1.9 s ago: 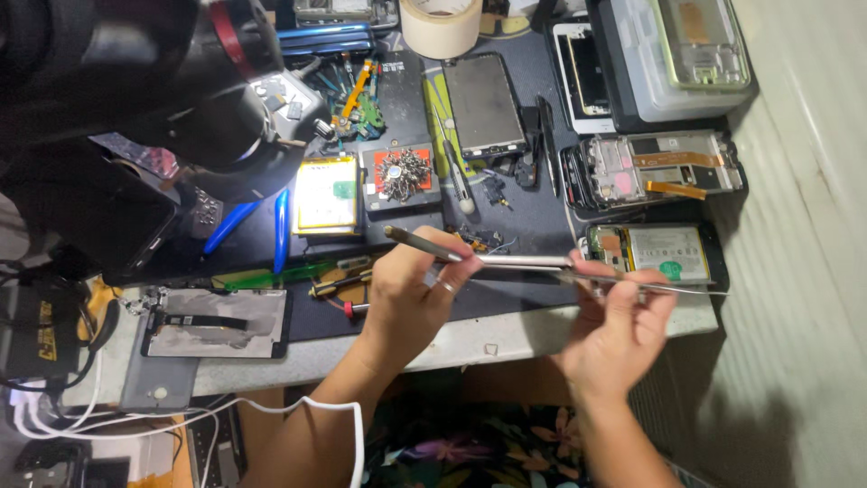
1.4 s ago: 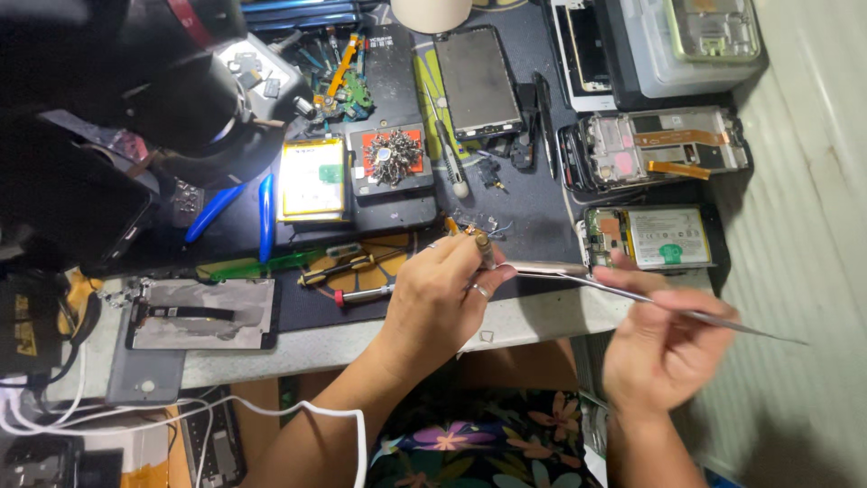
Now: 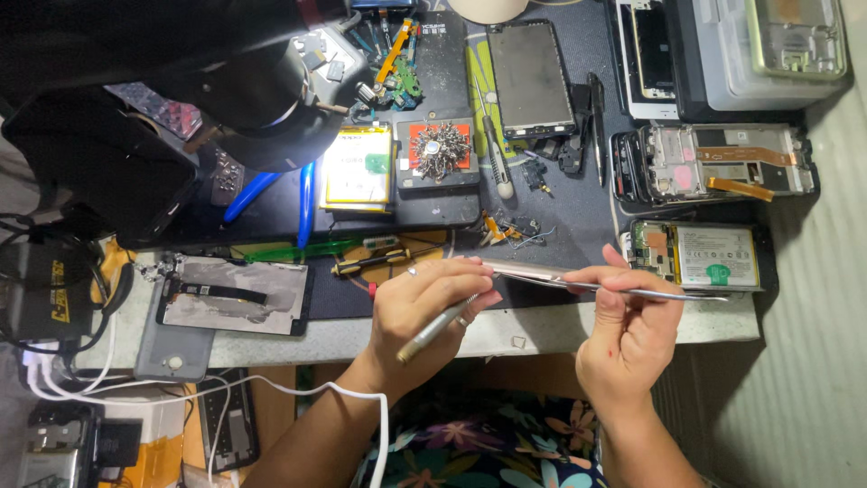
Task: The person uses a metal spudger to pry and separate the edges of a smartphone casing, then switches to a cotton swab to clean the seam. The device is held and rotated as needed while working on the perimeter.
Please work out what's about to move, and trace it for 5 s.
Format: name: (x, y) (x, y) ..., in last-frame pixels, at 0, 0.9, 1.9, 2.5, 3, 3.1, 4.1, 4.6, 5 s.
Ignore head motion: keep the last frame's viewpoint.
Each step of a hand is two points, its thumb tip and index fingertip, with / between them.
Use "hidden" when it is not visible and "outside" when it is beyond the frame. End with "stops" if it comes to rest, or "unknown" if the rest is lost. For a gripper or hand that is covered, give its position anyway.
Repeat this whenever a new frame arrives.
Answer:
rose-gold smartphone: (531, 275) (542, 275) (550, 277) (518, 256) (519, 256) (520, 255) (528, 264) (522, 263) (528, 270)
thin metal spudger: (637, 291) (631, 305) (568, 305) (595, 250) (596, 251) (595, 252) (589, 260) (589, 263) (589, 267)
brass-capped metal precision knife: (439, 323) (474, 328) (463, 317) (411, 332) (433, 352) (436, 354) (475, 223) (490, 370) (479, 234)
left hand: (498, 299)/(484, 285) (504, 299)/(497, 287) (499, 293)/(487, 281) (477, 283)/(457, 275) (484, 291)/(469, 278) (485, 294)/(471, 279) (488, 253)/(480, 235) (480, 300)/(484, 292) (493, 261)/(479, 245)
right hand: (604, 281)/(621, 277) (596, 295)/(614, 290) (542, 292)/(552, 291) (567, 246)/(577, 242) (567, 249)/(578, 245) (566, 248)/(577, 244) (560, 255)/(571, 249) (560, 258)/(571, 250) (559, 262)/(570, 255)

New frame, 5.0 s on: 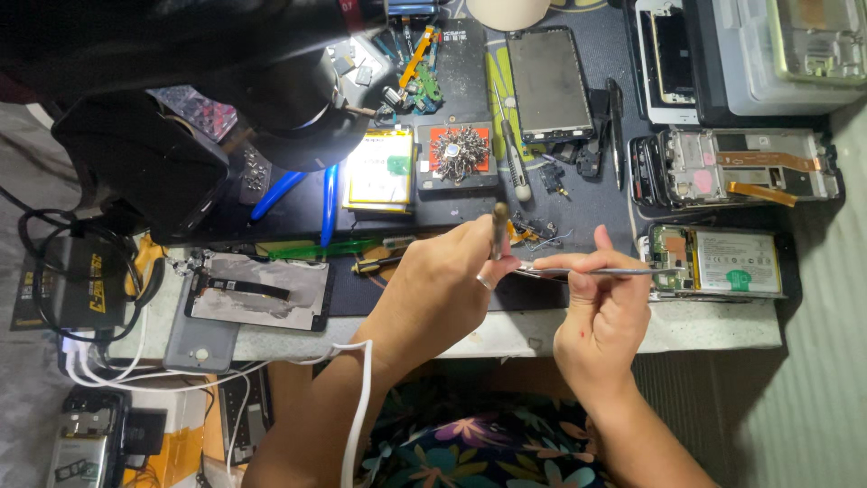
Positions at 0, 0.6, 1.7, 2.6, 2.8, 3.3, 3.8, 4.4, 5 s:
rose-gold smartphone: (546, 272) (567, 280) (569, 275) (574, 269) (577, 272) (579, 261) stops
thin metal spudger: (607, 271) (596, 289) (580, 308) (582, 283) (598, 299) (608, 251) stops
brass-capped metal precision knife: (499, 236) (482, 266) (450, 308) (433, 290) (442, 293) (420, 260) (424, 269) (472, 259) (510, 326)
left hand: (511, 263)/(499, 247) (512, 274)/(494, 264) (499, 286)/(487, 277) (494, 274)/(481, 263) (509, 280)/(491, 263) (490, 260)/(477, 246) (494, 256)/(482, 249) (510, 264)/(501, 249) (524, 284)/(510, 273)
right hand: (577, 266)/(588, 259) (569, 282)/(583, 279) (546, 289)/(551, 287) (533, 269)/(542, 264) (541, 273)/(549, 267) (560, 251)/(561, 244) stops

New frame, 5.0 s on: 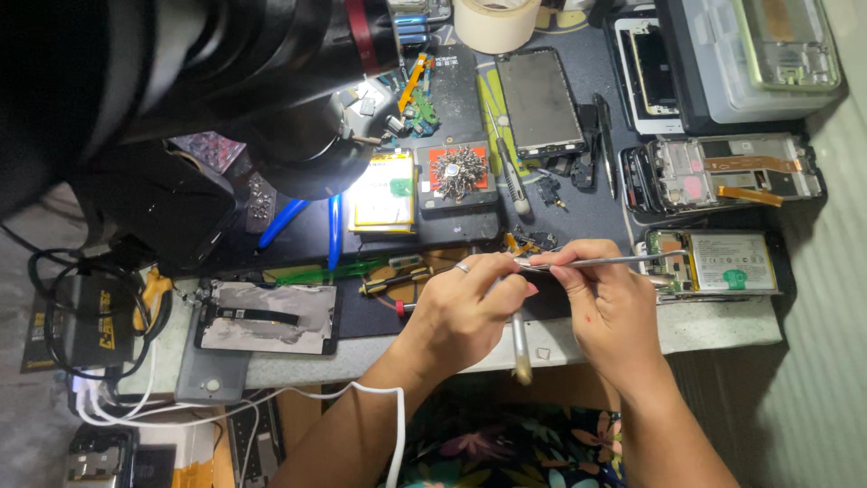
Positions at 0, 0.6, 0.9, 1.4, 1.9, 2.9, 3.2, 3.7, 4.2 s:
thin metal spudger: (607, 260) (607, 263) (603, 259) (602, 270) (604, 271) (597, 283) (596, 283) (592, 266) (590, 262)
brass-capped metal precision knife: (519, 336) (473, 217) (478, 276) (486, 216) (477, 258) (481, 294) (474, 242) (441, 262) (435, 257)
left hand: (529, 295)/(515, 285) (512, 252)/(499, 240) (510, 271)/(500, 264) (517, 256)/(503, 242) (517, 269)/(507, 264) (517, 284)/(510, 274) (511, 263)/(499, 256) (501, 260)/(493, 258) (498, 257)/(484, 255)
right hand: (557, 263)/(559, 257) (558, 264)/(560, 259) (558, 261)/(560, 258) (554, 270)/(555, 265) (552, 268)/(554, 263) (545, 274)/(550, 275) (546, 275)/(548, 273) (547, 262)/(549, 262) (548, 260)/(552, 257)

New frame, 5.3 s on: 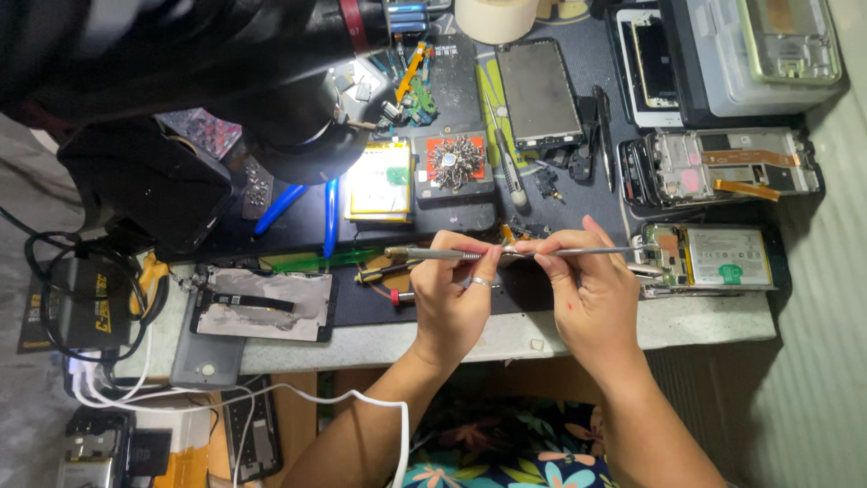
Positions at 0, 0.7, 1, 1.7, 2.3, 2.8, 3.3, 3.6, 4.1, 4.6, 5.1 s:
thin metal spudger: (585, 251) (583, 255) (582, 256) (585, 277) (582, 278) (585, 278) (581, 274) (584, 272) (581, 267) (582, 267) (583, 256)
brass-capped metal precision knife: (440, 253) (440, 255) (440, 241) (444, 261) (421, 259) (426, 255) (412, 247) (449, 295) (455, 310) (403, 301) (411, 289)
red-capped silver screwdriver: (406, 297) (406, 297) (406, 297) (406, 297) (406, 297) (406, 297) (406, 297) (406, 297) (441, 284) (394, 288) (394, 288)
left hand: (496, 248)/(482, 250) (497, 249)/(486, 252) (494, 250)/(479, 252) (497, 264)/(489, 265) (485, 259)/(474, 255) (472, 256)/(471, 252) (456, 252)/(453, 247) (438, 292)/(455, 278) (425, 299)/(431, 278) (453, 306)/(454, 292) (474, 286)/(466, 275)
right hand: (543, 248)/(546, 248) (538, 251)/(539, 248) (537, 254)/(541, 250) (534, 267)/(535, 263) (534, 268)/(536, 263) (534, 267)/(536, 262) (536, 265)/(540, 263) (538, 264)/(542, 262) (539, 258)/(543, 255) stops

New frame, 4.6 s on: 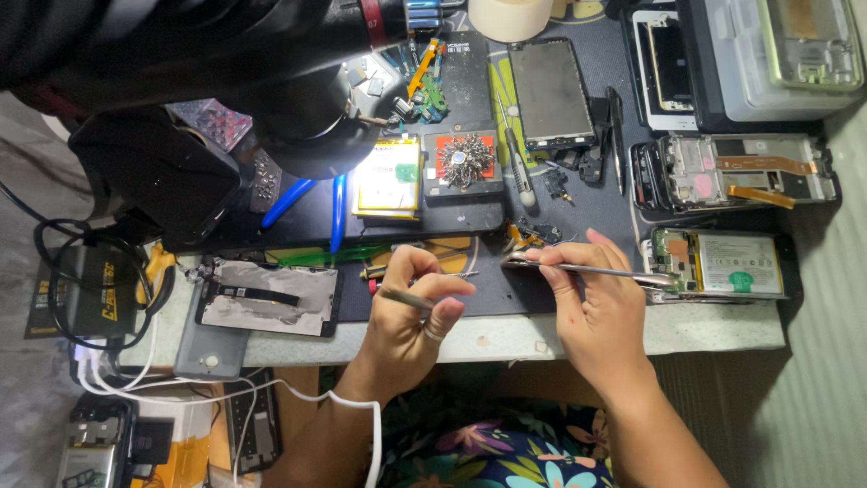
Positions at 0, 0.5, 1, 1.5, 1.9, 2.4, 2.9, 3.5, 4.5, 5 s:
thin metal spudger: (592, 270) (594, 259) (597, 252) (594, 254) (593, 251) (594, 257) (597, 269) (601, 271) (582, 260) (579, 255)
brass-capped metal precision knife: (412, 300) (419, 287) (430, 268) (442, 246) (457, 233) (445, 255) (461, 239) (451, 254) (451, 241) (451, 240)
left hand: (461, 306)/(463, 292) (483, 286)/(475, 275) (492, 266)/(488, 256) (498, 256)/(495, 251) (505, 251)/(492, 244) (498, 258)/(493, 254) (505, 256)/(500, 247) (506, 259)/(499, 253) (506, 253)/(497, 249) (502, 252)/(495, 250)

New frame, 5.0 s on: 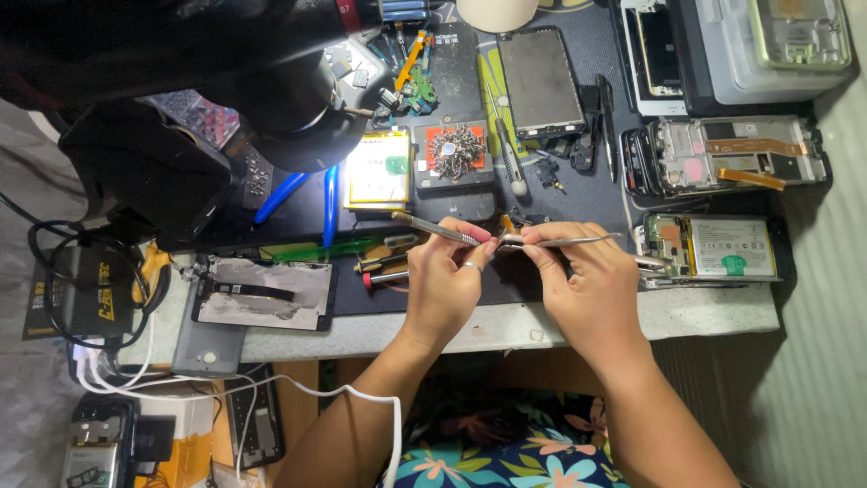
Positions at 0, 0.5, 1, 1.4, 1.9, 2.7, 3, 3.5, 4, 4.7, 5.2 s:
rose-gold smartphone: (577, 255) (578, 254) (576, 255) (576, 255) (577, 255) (577, 258) (576, 259) (576, 260) (575, 262) (609, 261) (622, 288)
thin metal spudger: (566, 241) (567, 240) (566, 245) (563, 244) (562, 241) (561, 248) (560, 250) (560, 252) (556, 255) (721, 289) (707, 317)
brass-capped metal precision knife: (440, 230) (442, 232) (440, 237) (444, 232) (440, 232) (452, 227) (448, 233) (444, 241) (443, 232) (515, 257) (524, 313)
left hand: (492, 242)/(484, 240) (492, 241)/(485, 239) (490, 243)/(483, 240) (492, 243)/(483, 242) (491, 244)/(480, 242) (491, 246)/(482, 239) (493, 247)/(484, 243) (494, 252)/(488, 246) (488, 250)/(483, 246) (562, 261)/(559, 250) (597, 313)/(594, 299)
right hand: (529, 244)/(532, 236) (530, 244)/(533, 236) (530, 247)/(533, 238) (529, 249)/(532, 240) (528, 249)/(529, 238) (527, 253)/(529, 243) (524, 254)/(528, 244) (524, 256)/(528, 245) (522, 260)/(525, 247) (656, 277)/(663, 272) (675, 322)/(679, 307)

